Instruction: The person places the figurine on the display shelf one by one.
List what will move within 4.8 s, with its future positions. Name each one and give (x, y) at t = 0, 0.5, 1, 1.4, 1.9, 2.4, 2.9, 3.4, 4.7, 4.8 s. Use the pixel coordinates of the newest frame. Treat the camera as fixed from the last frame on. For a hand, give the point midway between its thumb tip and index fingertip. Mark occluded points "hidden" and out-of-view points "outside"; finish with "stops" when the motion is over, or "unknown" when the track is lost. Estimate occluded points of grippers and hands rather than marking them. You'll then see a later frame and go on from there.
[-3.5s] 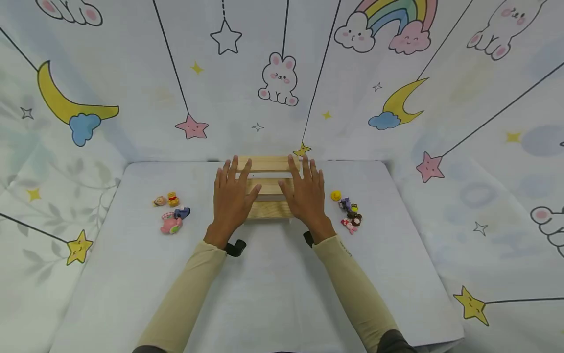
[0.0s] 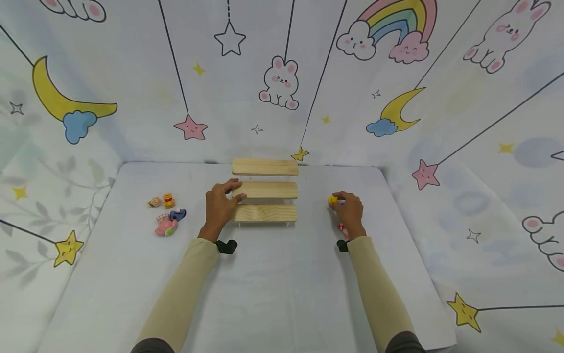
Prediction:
yellow duck figurine: (332, 201) (332, 201) (323, 190) (306, 173) (285, 163) (272, 162) (266, 165) stops
right hand: (334, 200) (335, 202) (326, 190) (308, 171) (286, 162) (273, 160) (266, 164) (265, 165) (301, 170) (304, 171)

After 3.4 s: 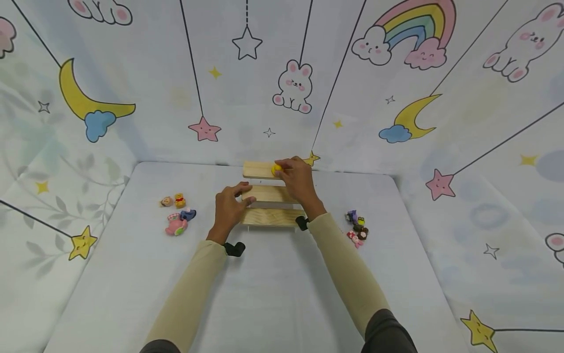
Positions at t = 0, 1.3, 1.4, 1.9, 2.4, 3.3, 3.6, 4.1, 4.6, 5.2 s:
right hand: (276, 168) (313, 173) (316, 174) (329, 182) (339, 189) (352, 202) (356, 206) (356, 212) (354, 212) (352, 210)

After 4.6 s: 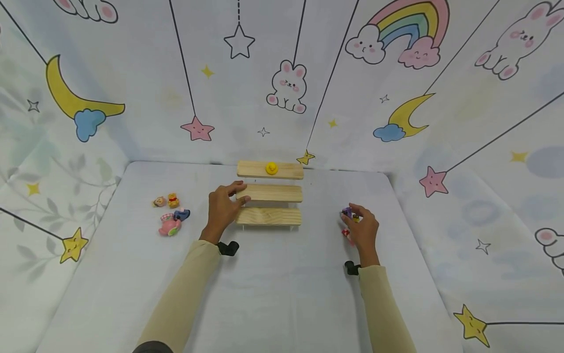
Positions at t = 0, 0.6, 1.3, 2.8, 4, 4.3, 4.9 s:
purple and black figurine: (347, 213) (343, 209) (343, 210) (344, 190) (340, 177) (337, 174) (330, 170)
right hand: (348, 210) (347, 209) (345, 209) (345, 191) (341, 178) (338, 174) (331, 170)

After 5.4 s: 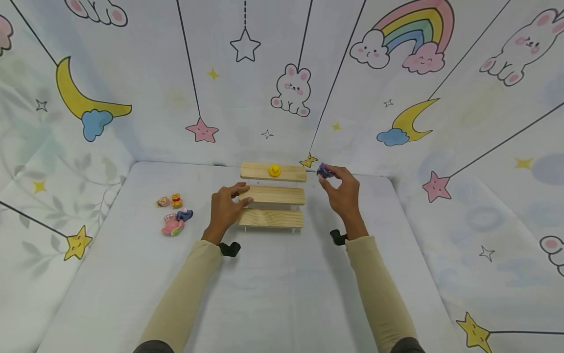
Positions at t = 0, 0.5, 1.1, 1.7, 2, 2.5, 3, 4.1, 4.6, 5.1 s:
purple and black figurine: (323, 171) (310, 168) (300, 169) stops
right hand: (323, 171) (310, 168) (301, 169) (297, 170) (297, 170) (298, 170) (299, 170) (320, 175) (335, 184) (345, 195)

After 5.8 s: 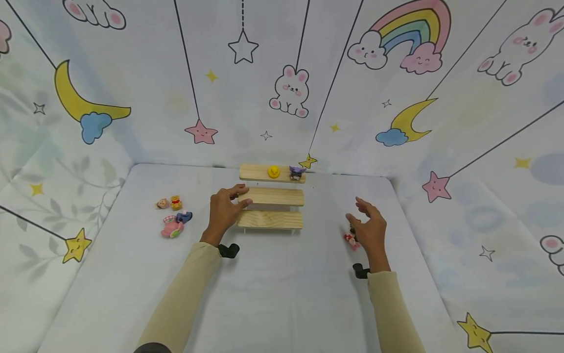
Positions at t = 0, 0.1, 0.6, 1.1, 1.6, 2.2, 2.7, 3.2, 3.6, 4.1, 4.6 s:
yellow and black bee figurine: (357, 225) (357, 225) (357, 225) (357, 225) (357, 225) (355, 225) (354, 223) (353, 223) (356, 219) (354, 210) (352, 203)
right hand: (354, 207) (356, 209) (359, 218) (362, 221) (361, 222) (358, 224) (356, 223) (356, 223) (357, 219) (356, 210) (353, 202)

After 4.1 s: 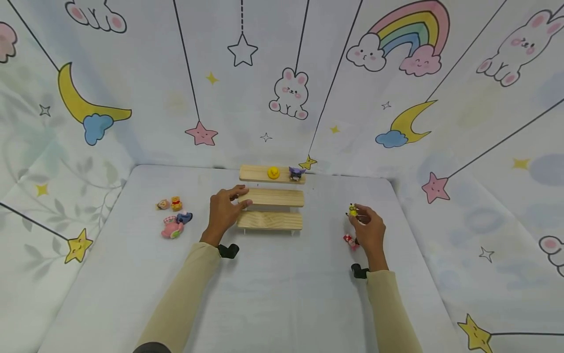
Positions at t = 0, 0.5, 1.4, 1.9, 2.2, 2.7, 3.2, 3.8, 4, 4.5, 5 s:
yellow and black bee figurine: (352, 212) (351, 205) (332, 199) (319, 196) (315, 195) (306, 192) (298, 191) (285, 190) (281, 189) (276, 189) (273, 191)
right hand: (355, 211) (352, 204) (333, 196) (320, 196) (314, 193) (306, 192) (297, 191) (284, 190) (280, 190) (275, 191) (272, 192)

